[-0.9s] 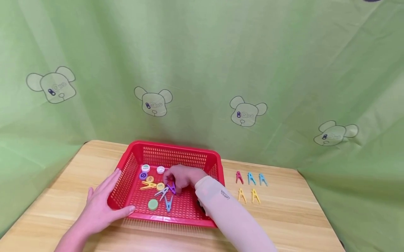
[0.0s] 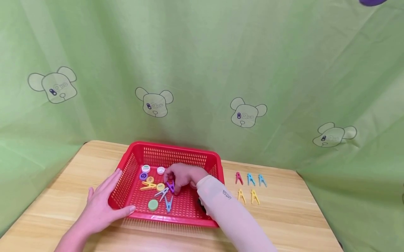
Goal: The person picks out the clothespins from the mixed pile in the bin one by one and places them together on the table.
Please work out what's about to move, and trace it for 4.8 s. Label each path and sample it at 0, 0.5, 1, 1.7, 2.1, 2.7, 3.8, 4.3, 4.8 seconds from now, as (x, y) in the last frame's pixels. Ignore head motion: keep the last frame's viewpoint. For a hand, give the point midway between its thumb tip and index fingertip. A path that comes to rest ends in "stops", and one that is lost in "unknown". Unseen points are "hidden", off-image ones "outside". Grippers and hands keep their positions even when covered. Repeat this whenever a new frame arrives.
purple clothespin: (171, 187) (175, 182) (179, 177) (186, 169) (197, 167) (205, 163) (225, 168) (231, 176) (240, 183)
right hand: (180, 188) (183, 183) (188, 177) (195, 169) (206, 168) (213, 164) (233, 169) (240, 177) (249, 184)

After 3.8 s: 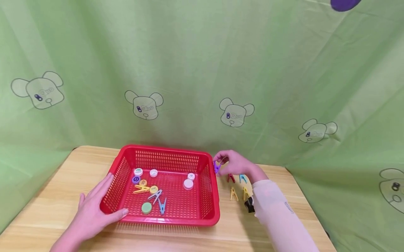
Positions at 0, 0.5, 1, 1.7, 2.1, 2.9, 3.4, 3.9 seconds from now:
purple clothespin: (217, 167) (223, 174) (231, 181) (242, 187) (249, 191) (258, 196) (258, 195) (256, 193)
right hand: (225, 168) (231, 175) (240, 181) (251, 188) (257, 190) (265, 196) (265, 193) (266, 192)

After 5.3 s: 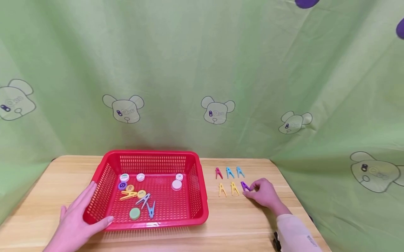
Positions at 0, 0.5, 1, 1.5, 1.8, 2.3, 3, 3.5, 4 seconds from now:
right hand: (256, 191) (256, 191) (256, 191) (255, 188) (252, 183) (243, 176) (224, 163) (204, 154) (186, 149)

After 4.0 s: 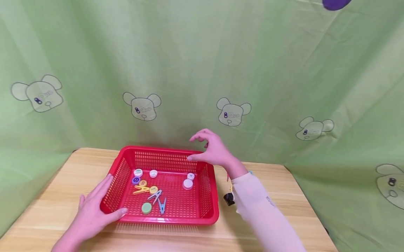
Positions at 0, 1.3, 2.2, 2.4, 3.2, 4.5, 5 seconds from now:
pale gray-blue clothespin: (156, 195) (156, 195) (156, 195) (156, 195) (156, 195) (153, 187) (156, 188)
right hand: (199, 150) (166, 168) (161, 189) (162, 192) (162, 192) (168, 184) (173, 185)

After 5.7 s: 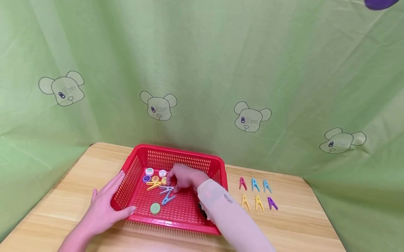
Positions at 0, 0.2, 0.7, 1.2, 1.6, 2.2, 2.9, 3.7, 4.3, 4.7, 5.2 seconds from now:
pale gray-blue clothespin: (167, 190) (167, 190) (167, 190) (167, 191) (166, 190) (165, 192) (164, 192) (164, 192) (165, 189) (166, 185) (169, 180)

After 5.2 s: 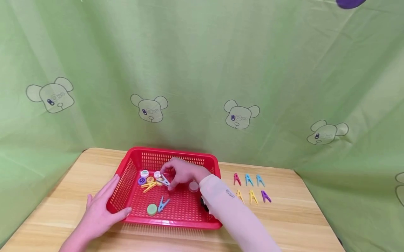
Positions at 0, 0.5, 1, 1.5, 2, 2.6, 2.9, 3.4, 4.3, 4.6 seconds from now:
pale gray-blue clothespin: (163, 181) (169, 176) (171, 171) (179, 168) (191, 170) (202, 172) (209, 174) (217, 179) (230, 191) (234, 200)
right hand: (175, 180) (180, 176) (183, 171) (191, 168) (203, 171) (214, 173) (221, 175) (229, 180) (242, 192) (245, 200)

